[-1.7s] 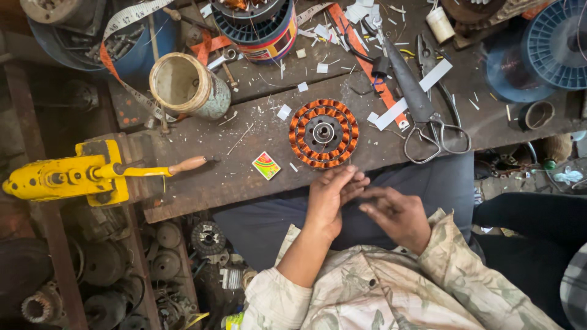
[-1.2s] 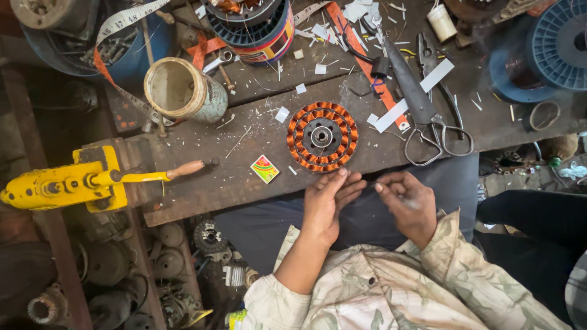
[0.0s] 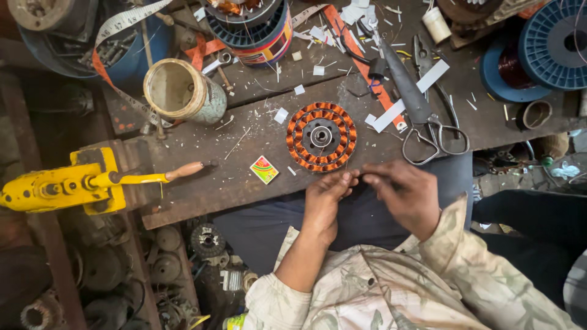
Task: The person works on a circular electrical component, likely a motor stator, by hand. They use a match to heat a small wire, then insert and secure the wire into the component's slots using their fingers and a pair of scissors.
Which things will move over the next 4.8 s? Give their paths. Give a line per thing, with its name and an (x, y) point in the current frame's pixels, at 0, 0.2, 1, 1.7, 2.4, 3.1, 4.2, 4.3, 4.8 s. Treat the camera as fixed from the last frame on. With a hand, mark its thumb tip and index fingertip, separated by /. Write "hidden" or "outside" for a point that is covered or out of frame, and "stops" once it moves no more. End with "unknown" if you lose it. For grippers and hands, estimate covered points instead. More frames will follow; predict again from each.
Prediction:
left hand: (347, 176)/(354, 175) (349, 175)/(356, 173) (352, 176)/(359, 169) (352, 175)/(360, 167) (354, 179)/(360, 173) (359, 184)/(364, 176) stops
right hand: (370, 181)/(369, 169) (366, 183)/(365, 176) (360, 188)/(362, 181) (357, 196)/(361, 188) (360, 189)/(365, 184) (369, 182)/(377, 178) (371, 187)/(380, 186) (367, 202)/(371, 194) (370, 195)/(377, 190)

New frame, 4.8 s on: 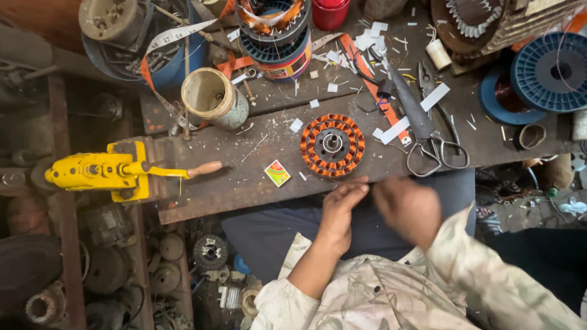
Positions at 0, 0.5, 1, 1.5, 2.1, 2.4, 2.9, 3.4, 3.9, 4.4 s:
large metal scissors: (423, 127) (423, 127) (423, 127) (423, 127) (423, 127) (419, 119) (439, 129) (417, 227) (407, 218) (473, 160)
thin copper lead wire: (370, 183) (370, 184) (357, 183) (358, 185) (354, 180) (351, 187) (338, 183) (337, 189) (334, 192) hidden
left hand: (363, 190)/(366, 186) (364, 191)/(367, 184) (364, 192)/(368, 186) (363, 195)/(364, 191) (357, 198)/(363, 194) (354, 204)/(354, 204) (338, 200)/(343, 190) (335, 208)/(341, 204) (331, 211)/(338, 207) (266, 180)/(264, 172)
right hand: (371, 197)/(378, 194) (376, 196)/(379, 191) (368, 204)/(375, 200) (370, 209)/(374, 203) (381, 208)/(381, 201) (418, 146)/(435, 123) (448, 161)/(474, 124) (433, 248)/(443, 217) (443, 217)/(421, 204) (472, 189)/(503, 159)

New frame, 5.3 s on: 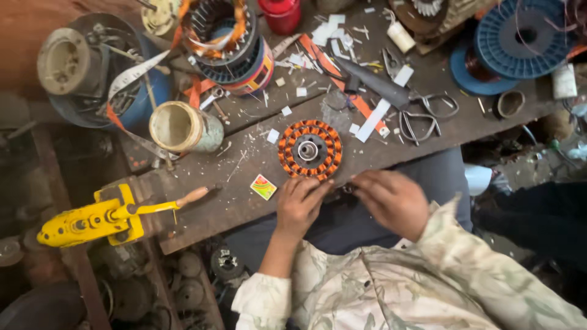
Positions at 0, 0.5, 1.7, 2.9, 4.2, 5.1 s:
thin copper lead wire: hidden (336, 183) (349, 176) stops
left hand: (323, 193)/(331, 180) (338, 181)/(337, 167) (337, 176)/(338, 167) (334, 177)/(336, 167) (337, 180)/(341, 167) (340, 182)/(342, 170)
right hand: (360, 196)/(357, 181) (340, 195)/(343, 182) (353, 183)/(358, 173) (358, 180)/(366, 169) (355, 178)/(359, 174) (354, 175)/(359, 172)

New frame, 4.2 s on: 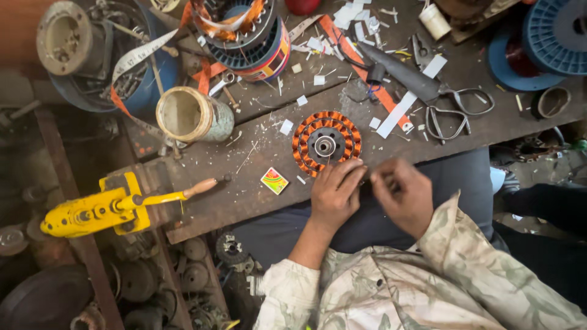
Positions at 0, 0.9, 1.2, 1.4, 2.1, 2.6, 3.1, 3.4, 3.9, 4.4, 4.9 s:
thin copper lead wire: (368, 171) (370, 172) (370, 172) (370, 173) (372, 176) (373, 174) (373, 177) (374, 177) (370, 176) (366, 175) (385, 185)
left hand: (356, 179)/(363, 167) (359, 181)/(364, 170) (361, 181)/(364, 170) (360, 182)/(364, 170) (363, 182)/(366, 171) (363, 183)/(368, 172) (363, 184)/(368, 173) (361, 186)/(368, 173) (385, 218)/(388, 214) (361, 175)/(372, 171) (373, 182)/(370, 182)
right hand: (375, 178)/(380, 174) (375, 175)/(380, 171) (375, 176)/(380, 172) (375, 180)/(380, 176) (376, 179)/(381, 176) (379, 175)/(384, 171) (380, 179)/(384, 178) (380, 182)/(384, 180) (424, 159)/(429, 160) (420, 169)/(425, 167) (395, 185)/(399, 180)

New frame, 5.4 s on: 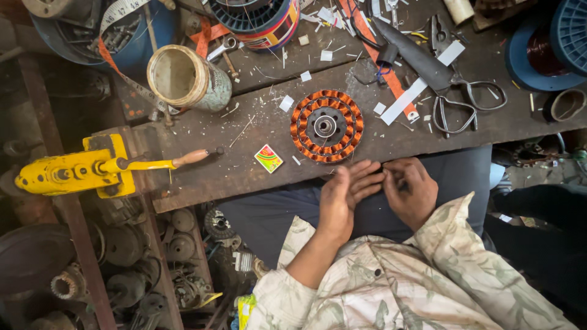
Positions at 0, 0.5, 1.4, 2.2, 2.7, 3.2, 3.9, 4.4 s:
thin copper lead wire: (379, 170) (380, 172) (355, 173) (371, 163) hidden hidden hidden hidden
left hand: (341, 170)/(366, 165) (365, 177)/(369, 174) (348, 178)/(346, 161) (364, 170)/(363, 156) (375, 179)/(375, 171) (325, 201)/(324, 194) (138, 147)/(120, 140) (185, 117)/(179, 103)
right hand: (386, 172)/(390, 167) (387, 168)/(390, 164) (361, 177)/(369, 169) (375, 161)/(374, 175) (448, 135)/(437, 156) (365, 1)/outside outside (406, 58)/(409, 43)

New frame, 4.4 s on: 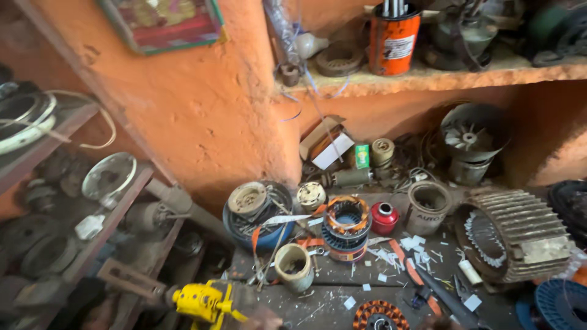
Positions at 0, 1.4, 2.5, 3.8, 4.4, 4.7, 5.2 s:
large metal scissors: (456, 309) hidden outside outside (447, 320) stops
left hand: (281, 296)/(280, 285) outside outside outside outside outside outside
right hand: (432, 308)/(432, 300) outside/(323, 320) outside outside outside/(469, 323) outside outside

